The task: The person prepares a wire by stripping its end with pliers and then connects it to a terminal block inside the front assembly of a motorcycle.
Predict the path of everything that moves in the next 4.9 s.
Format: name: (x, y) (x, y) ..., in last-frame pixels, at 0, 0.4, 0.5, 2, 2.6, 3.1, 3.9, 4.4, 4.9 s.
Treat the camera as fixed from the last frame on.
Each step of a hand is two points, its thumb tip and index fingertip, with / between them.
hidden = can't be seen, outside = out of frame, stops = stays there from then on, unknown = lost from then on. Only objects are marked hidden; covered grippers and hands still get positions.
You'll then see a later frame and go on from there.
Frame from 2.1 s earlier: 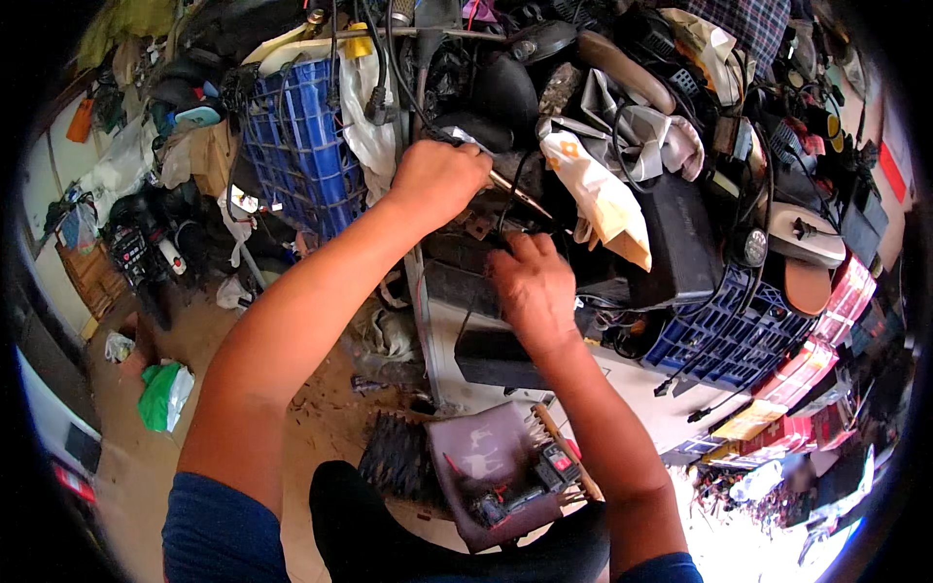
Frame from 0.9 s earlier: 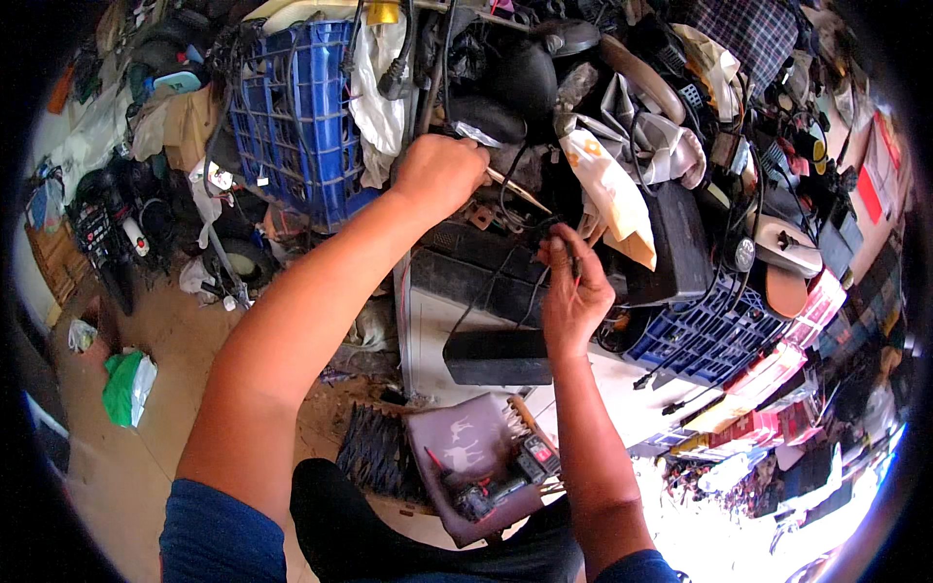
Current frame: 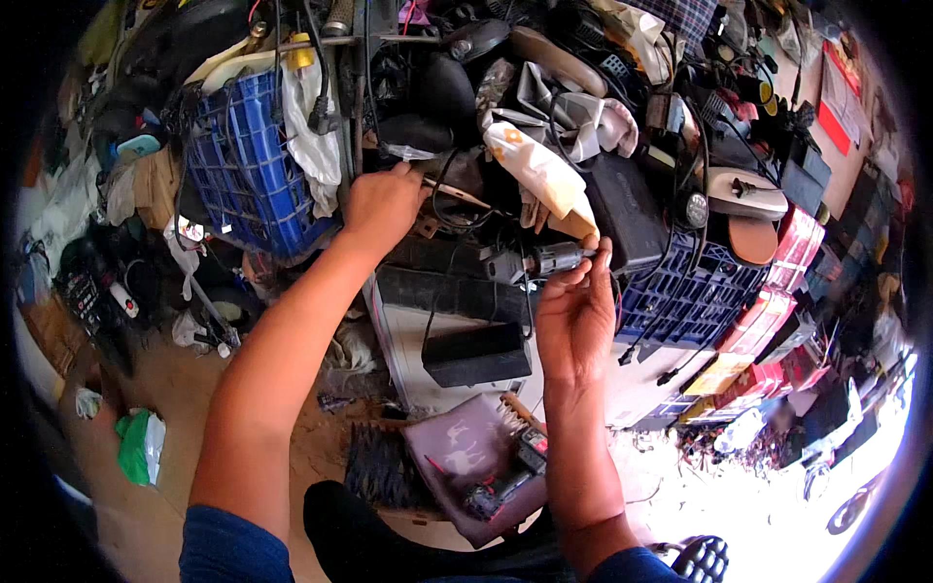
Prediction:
black charging socket with cap and wires: (555, 258) (550, 300) (553, 307) (526, 450) (535, 479) (748, 558) hidden hidden hidden
black plug adapter: (504, 267) (499, 315) (503, 322) (507, 478) (571, 528) outside hidden hidden hidden
left hand: (420, 193)/(415, 179) (411, 198)/(413, 175) (414, 200)/(418, 177) (484, 456)/(495, 451) (533, 468)/(529, 469) (730, 542)/(722, 528) unknown
right hand: (607, 260)/(603, 239) (609, 298)/(602, 278) (612, 305)/(606, 285) (548, 419)/(529, 412) (548, 481)/(536, 473) (776, 582)/outside unknown

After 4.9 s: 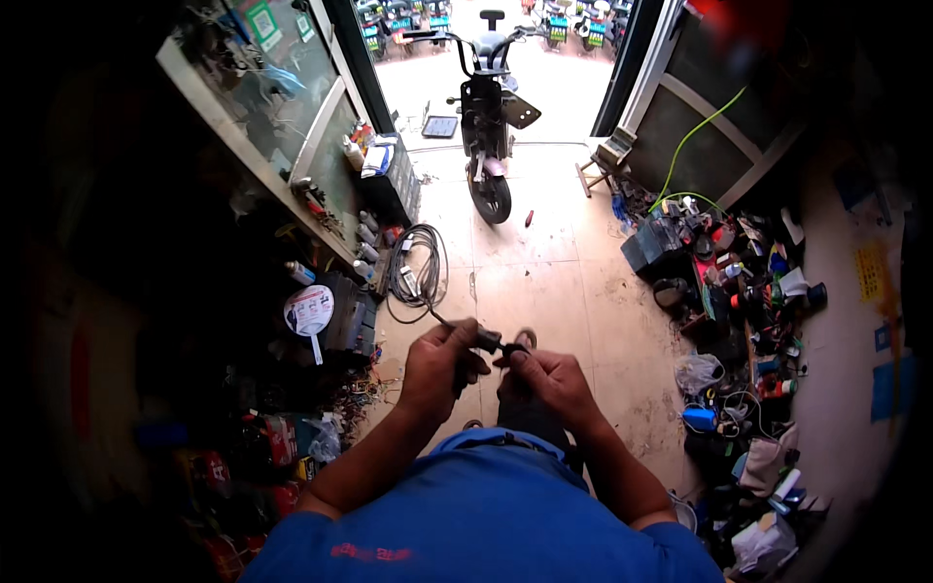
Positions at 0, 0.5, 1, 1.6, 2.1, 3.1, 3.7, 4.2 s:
black charging socket with cap and wires: (485, 340) (481, 155) (486, 92) (501, 73) (511, 74) (517, 67) stops
black plug adapter: (461, 376) (469, 181) (471, 111) (493, 86) (506, 84) (517, 76) hidden hidden
left hand: (469, 321)/(480, 333) (464, 148)/(473, 165) (471, 90)/(483, 104) (488, 72)/(498, 84) (500, 69)/(504, 80) (513, 64)/(511, 71) (526, 70)/(515, 74) (526, 71)/(515, 73)
right hand: (516, 358)/(502, 373) (512, 143)/(500, 161) (508, 79)/(504, 88) (516, 62)/(513, 72) (528, 71)/(523, 74) (533, 61)/(525, 64) stops

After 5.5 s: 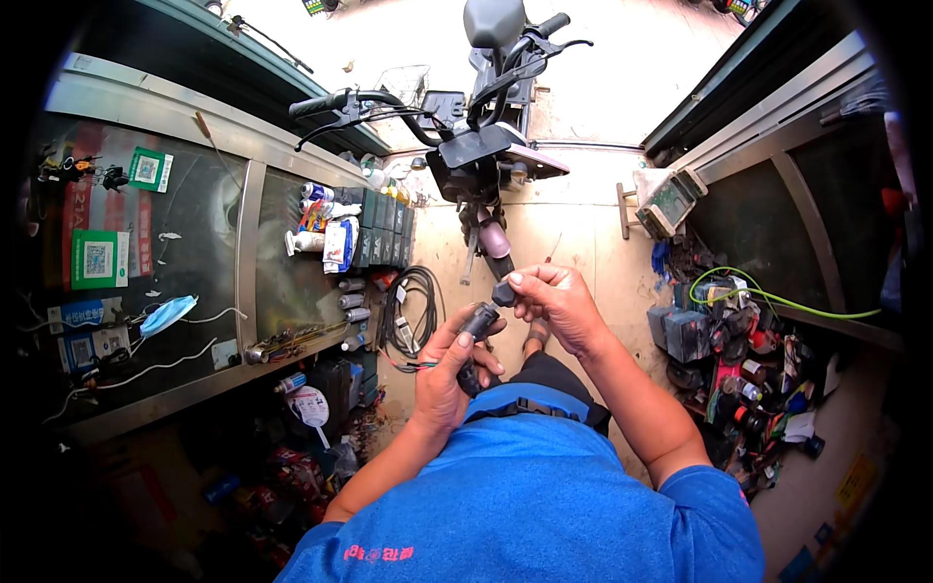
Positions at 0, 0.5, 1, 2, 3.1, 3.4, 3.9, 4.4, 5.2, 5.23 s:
black charging socket with cap and wires: (481, 321) (487, 323) (484, 319) (462, 317) (474, 320) (477, 323) (478, 327) (504, 331) (521, 330) (521, 330)
black plug adapter: (468, 379) (475, 384) (472, 383) (450, 365) (468, 362) (466, 363) (468, 368) (461, 363) (452, 356) (452, 356)
left hand: (467, 335)/(477, 307) (475, 340)/(482, 308) (475, 341)/(479, 308) (438, 322)/(453, 298) (451, 314)/(470, 298) (457, 318)/(468, 299) (464, 325)/(472, 304) (516, 348)/(520, 333) (452, 308)/(458, 301) (453, 309)/(457, 302)
right hand: (515, 277)/(508, 285) (515, 275)/(507, 282) (516, 275)/(506, 282) (509, 332)/(497, 300) (506, 339)/(506, 324) (502, 345)/(500, 347) (511, 339)/(501, 359) (489, 304)/(479, 296) (497, 305)/(489, 298) (495, 306)/(488, 299)

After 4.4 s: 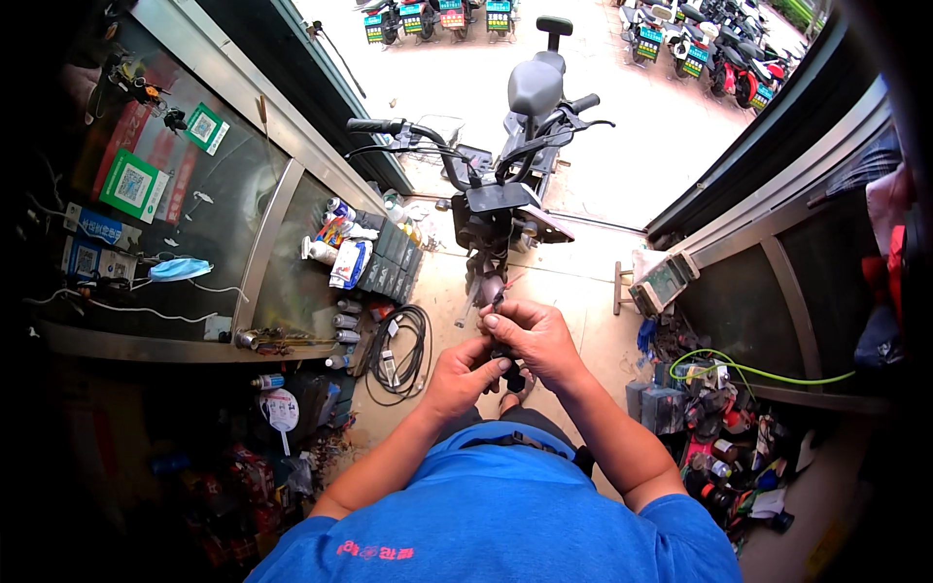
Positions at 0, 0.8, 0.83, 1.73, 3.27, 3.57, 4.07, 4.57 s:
black charging socket with cap and wires: (500, 347) (515, 347) (515, 347) (492, 337) (486, 443) (489, 467) (487, 466) (510, 369)
left hand: (507, 364)/(512, 353) (460, 317)/(465, 314) (460, 318)/(464, 314) (469, 330)/(474, 338) (473, 452)/(447, 438) (473, 493)/(439, 482) (466, 493)/(432, 483) (449, 377)/(461, 386)
right hand: (493, 318)/(484, 313) (499, 321)/(493, 316) (497, 322)/(491, 316) (493, 339)/(490, 330) (506, 446)/(506, 436) (518, 495)/(511, 485) (521, 484)/(514, 479) (496, 372)/(491, 376)

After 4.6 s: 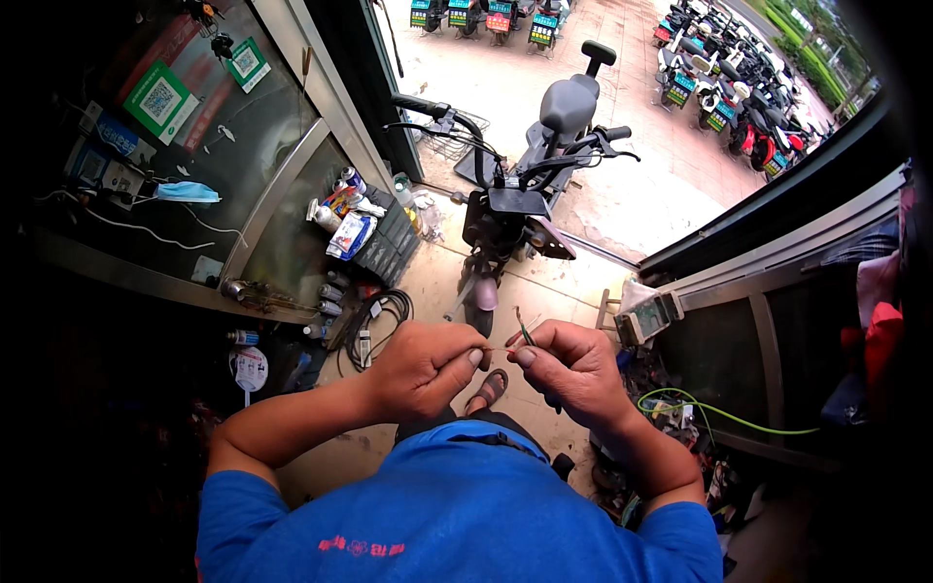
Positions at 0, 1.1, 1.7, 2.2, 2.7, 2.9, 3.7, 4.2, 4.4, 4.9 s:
black charging socket with cap and wires: (534, 357) (437, 408) (269, 507) (273, 500) (277, 492) (278, 489) (260, 403) (359, 357) (393, 341) (427, 307)
black plug adapter: hidden hidden hidden hidden hidden hidden hidden (358, 400) (391, 383) (395, 333)
left hand: (472, 356)/(481, 367) (403, 397)/(413, 368) (279, 516)/(271, 508) (240, 570)/(245, 563) (243, 567)/(248, 557) (231, 501)/(223, 475) (275, 416)/(271, 403) (354, 368)/(366, 367) (387, 345)/(399, 344) (398, 285)/(415, 291)
right hand: (522, 357)/(513, 361) (430, 412)/(435, 414) (264, 515)/(268, 509) (249, 563)/(259, 558) (303, 566)/(298, 535) (267, 478)/(278, 486) (246, 397)/(253, 383) (364, 335)/(365, 325) (410, 314)/(404, 310) (435, 321)/(440, 302)

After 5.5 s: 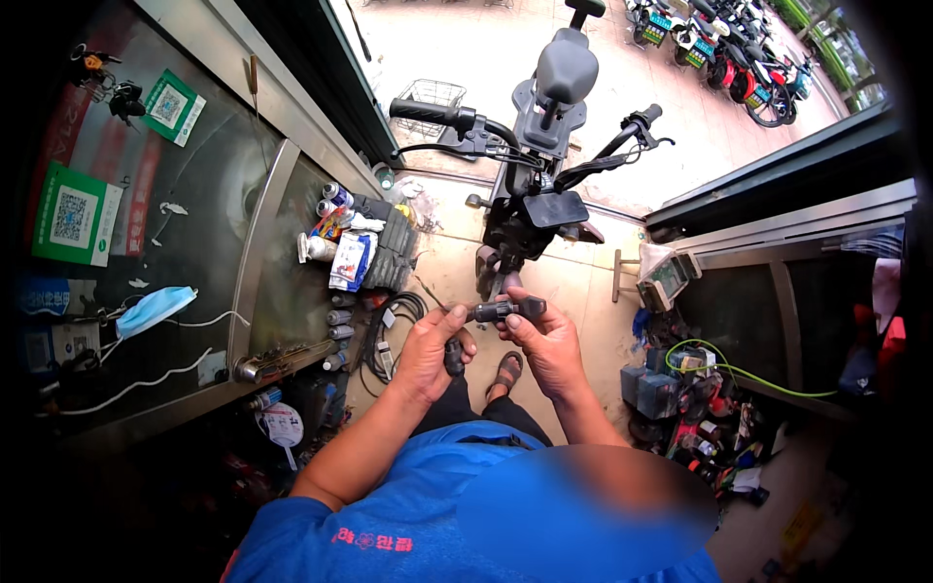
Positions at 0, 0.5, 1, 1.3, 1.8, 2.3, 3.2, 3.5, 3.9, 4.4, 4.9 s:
black charging socket with cap and wires: (494, 310) (537, 283) (463, 354) (480, 344) (476, 316) (476, 330) (522, 405) (521, 449) (516, 485) (496, 513) (514, 543)
black plug adapter: (453, 357) (441, 358) (478, 391) (508, 371) (526, 372) (562, 359) (586, 417) (555, 448) (586, 479) (526, 526) (510, 550)
left hand: (458, 308)/(473, 309) (432, 306)/(464, 309) (462, 339)/(473, 331) (490, 334)/(497, 322) (454, 299)/(480, 292) (444, 306)/(483, 300) (528, 406)/(529, 388) (533, 465)/(538, 451) (527, 487)/(528, 483) (501, 512)/(504, 507) (524, 535)/(523, 535)
right hand: (513, 316)/(511, 292) (542, 282)/(545, 256) (490, 376)/(495, 347) (501, 383)/(512, 336) (524, 388)/(512, 356) (535, 350)/(539, 332) (557, 428)/(551, 420) (542, 458)/(537, 452) (564, 479)/(564, 468) (530, 526)/(528, 516) (505, 555)/(507, 546)

